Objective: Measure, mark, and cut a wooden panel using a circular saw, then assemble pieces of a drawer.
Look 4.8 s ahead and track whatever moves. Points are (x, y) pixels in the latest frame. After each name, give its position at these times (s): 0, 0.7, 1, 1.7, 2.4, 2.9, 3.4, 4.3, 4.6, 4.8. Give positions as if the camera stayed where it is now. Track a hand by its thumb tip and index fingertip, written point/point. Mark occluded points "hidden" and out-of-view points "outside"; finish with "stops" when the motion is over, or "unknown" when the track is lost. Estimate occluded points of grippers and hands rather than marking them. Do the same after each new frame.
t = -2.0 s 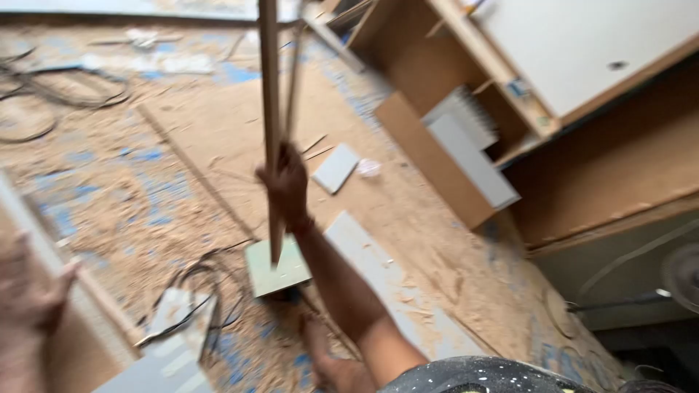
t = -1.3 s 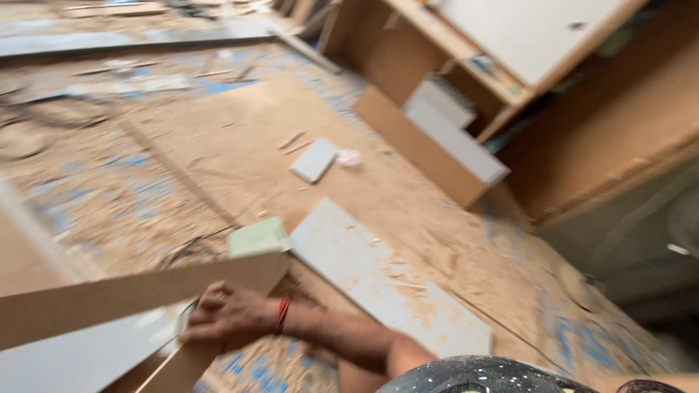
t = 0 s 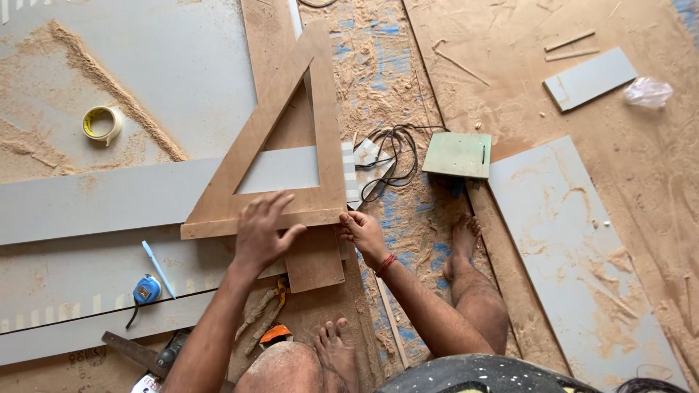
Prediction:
wooden triangular set square: (327, 131) (326, 137) (327, 133) (324, 138) (320, 157) (310, 155) (314, 164) (315, 165) (317, 171) (317, 175)
blue circular saw with green base: (457, 160) (457, 160) (457, 160) (457, 160) (457, 160) (449, 191) (440, 193) (370, 201) (375, 211) (375, 225)
left hand: (299, 228)/(287, 198) (311, 236)/(309, 182) (307, 233)/(310, 182) (327, 168)/(308, 146) (324, 176)/(307, 160) (314, 182)/(302, 172) (314, 192)/(304, 181) (315, 197)/(305, 186) (321, 199)/(305, 186) (325, 200)/(306, 186)
right hand: (343, 214)/(337, 219) (339, 214)/(338, 219) (340, 216)/(339, 219) (342, 217)/(341, 220) (344, 231)/(343, 235) (470, 233)/(456, 230) (467, 217)/(460, 215) (399, 268)/(387, 276) (399, 284)/(392, 294) (399, 303)/(396, 320)

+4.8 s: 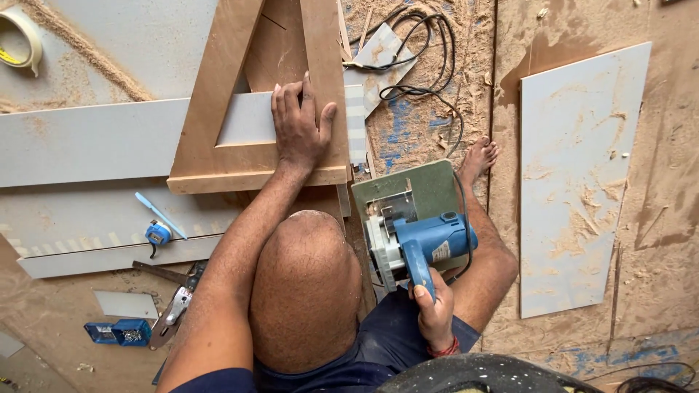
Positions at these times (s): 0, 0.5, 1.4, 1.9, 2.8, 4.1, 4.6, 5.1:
wooden triangular set square: (323, 55) (321, 60) (320, 59) (324, 55) (328, 40) (331, 43) (322, 31) outside
blue circular saw with green base: (413, 227) (398, 229) (409, 227) (402, 193) (402, 157) (409, 64) (429, 61) (447, 120)
left hand: (336, 105)/(306, 76) (331, 103)/(302, 74) (328, 107)/(303, 80) (329, 106)/(304, 79) (334, 107)/(312, 81) (339, 99)/(315, 71) (333, 97)/(308, 69) (347, 71)/(319, 43)
right hand: (421, 286)/(412, 284) (403, 282)/(393, 279) (410, 282)/(398, 271) (398, 249)/(391, 240) (405, 209)/(393, 215) (415, 101)/(399, 112) (469, 65)/(461, 70) (459, 153)/(458, 149)

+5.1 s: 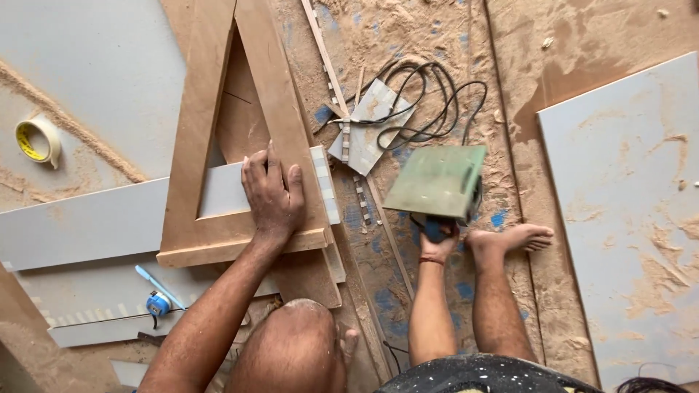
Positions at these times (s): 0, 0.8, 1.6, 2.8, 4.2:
wooden triangular set square: (275, 104) (259, 196) (318, 215) (334, 204) (300, 163)
blue circular saw with green base: (437, 188) (442, 173) stops
left hand: (297, 168)/(272, 144) (307, 168)/(266, 133) (280, 250)/(290, 195) (280, 249)/(289, 194) (274, 228)/(264, 170)
right hand: (457, 218)/(455, 215) (355, 258)/(350, 238) (338, 254)/(360, 221) (338, 258)/(350, 221) (384, 294)/(367, 278)

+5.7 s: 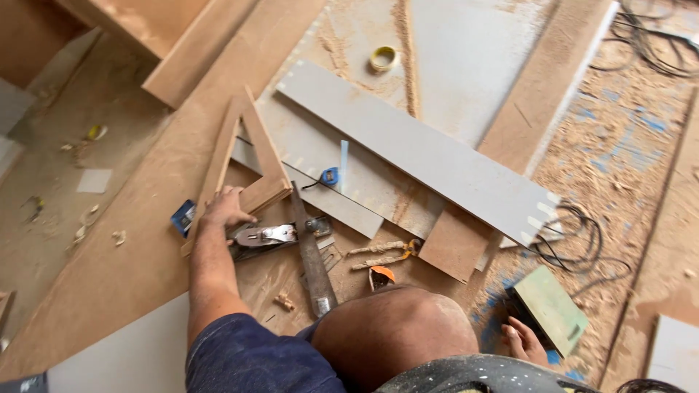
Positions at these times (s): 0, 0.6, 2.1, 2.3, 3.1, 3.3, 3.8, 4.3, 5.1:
wooden triangular set square: (260, 142) (315, 156) stops
long grey panel with taped ends: (410, 150) (407, 116) hidden (631, 119) (506, 212) (502, 209) (490, 195) (511, 144) (511, 144)
blue tape measure: (329, 177) (329, 177) (329, 177) (329, 177) (329, 177) (332, 185) (339, 207) (465, 261) (513, 310)
light blue pen: (344, 164) (344, 164) (344, 164) (344, 164) (344, 164) (344, 164) (367, 202) (496, 252) (528, 307)
left hand: (259, 223)/(242, 188) (421, 172)/(442, 141) unknown
right hand: (513, 327)/(516, 320) (518, 298)/(517, 290) (575, 287)/(568, 275) outside/(677, 251) (663, 284)/(659, 279) (652, 265)/(649, 273) (635, 251)/(658, 257) (539, 274)/(536, 260) (502, 305)/(508, 294)

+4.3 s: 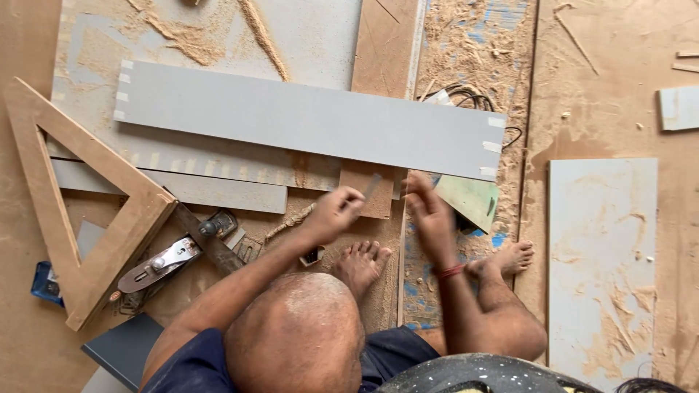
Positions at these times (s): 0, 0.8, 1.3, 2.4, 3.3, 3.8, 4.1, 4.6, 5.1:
blue tape measure: (343, 210) (392, 243) (436, 207) (482, 156) (451, 161) (465, 159) (461, 163) (461, 164) (457, 159)
light blue pen: (369, 188) (396, 239) (469, 186) (495, 162) (456, 142) (406, 140) (415, 133) (409, 139) (407, 141)
left hand: (359, 204)/(360, 202) (386, 234)/(380, 231) (159, 149)/(165, 151) (341, 150)/(345, 155) (428, 196)/(448, 170) (429, 197)/(430, 189) (430, 200)/(431, 199) (429, 203)/(432, 198) (431, 196)/(449, 174)
right hand: (410, 195)/(407, 181) (390, 237)/(395, 223) (470, 191)/(476, 190) (475, 178)/(492, 180) (466, 155)/(467, 151) (421, 142)/(416, 126) (408, 146)/(401, 158) (399, 160)/(401, 163) (399, 163)/(401, 166)

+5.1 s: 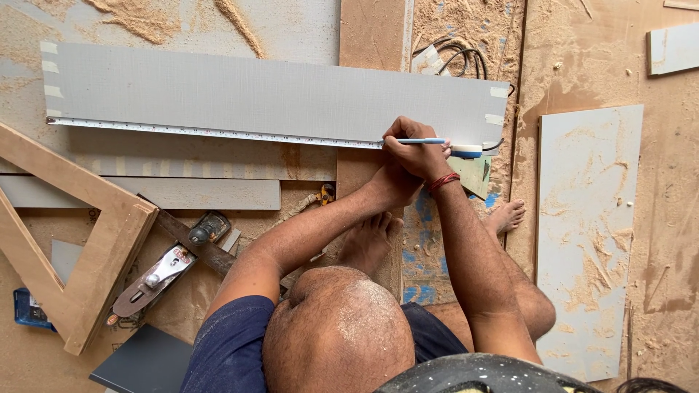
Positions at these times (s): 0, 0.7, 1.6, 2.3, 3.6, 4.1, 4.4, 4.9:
wooden triangular set square: (60, 175) (60, 175) (60, 175) (60, 175) (60, 175) outside (184, 22) (373, 61)
blue tape measure: (466, 151) (465, 151) (466, 149) (462, 151) hidden (239, 170) (239, 170) hidden
light blue pen: (416, 141) (417, 139) (418, 134) (469, 168) (293, 206) (307, 218) (385, 225) (399, 186)
left hand: (423, 173)/(445, 152) (419, 177)/(430, 161) (420, 175)/(431, 160) (424, 178)/(446, 151) (176, 217)/(101, 191) (114, 247)/(51, 204) (204, 184)/(191, 116) (301, 163)/(328, 109)
right hand: (388, 137)/(390, 139) (387, 135)/(390, 137) (388, 133)/(388, 136) (450, 155)/(457, 141) (273, 196)/(275, 189) (290, 208)/(288, 198) (370, 201)/(354, 206) (389, 177)/(370, 183)

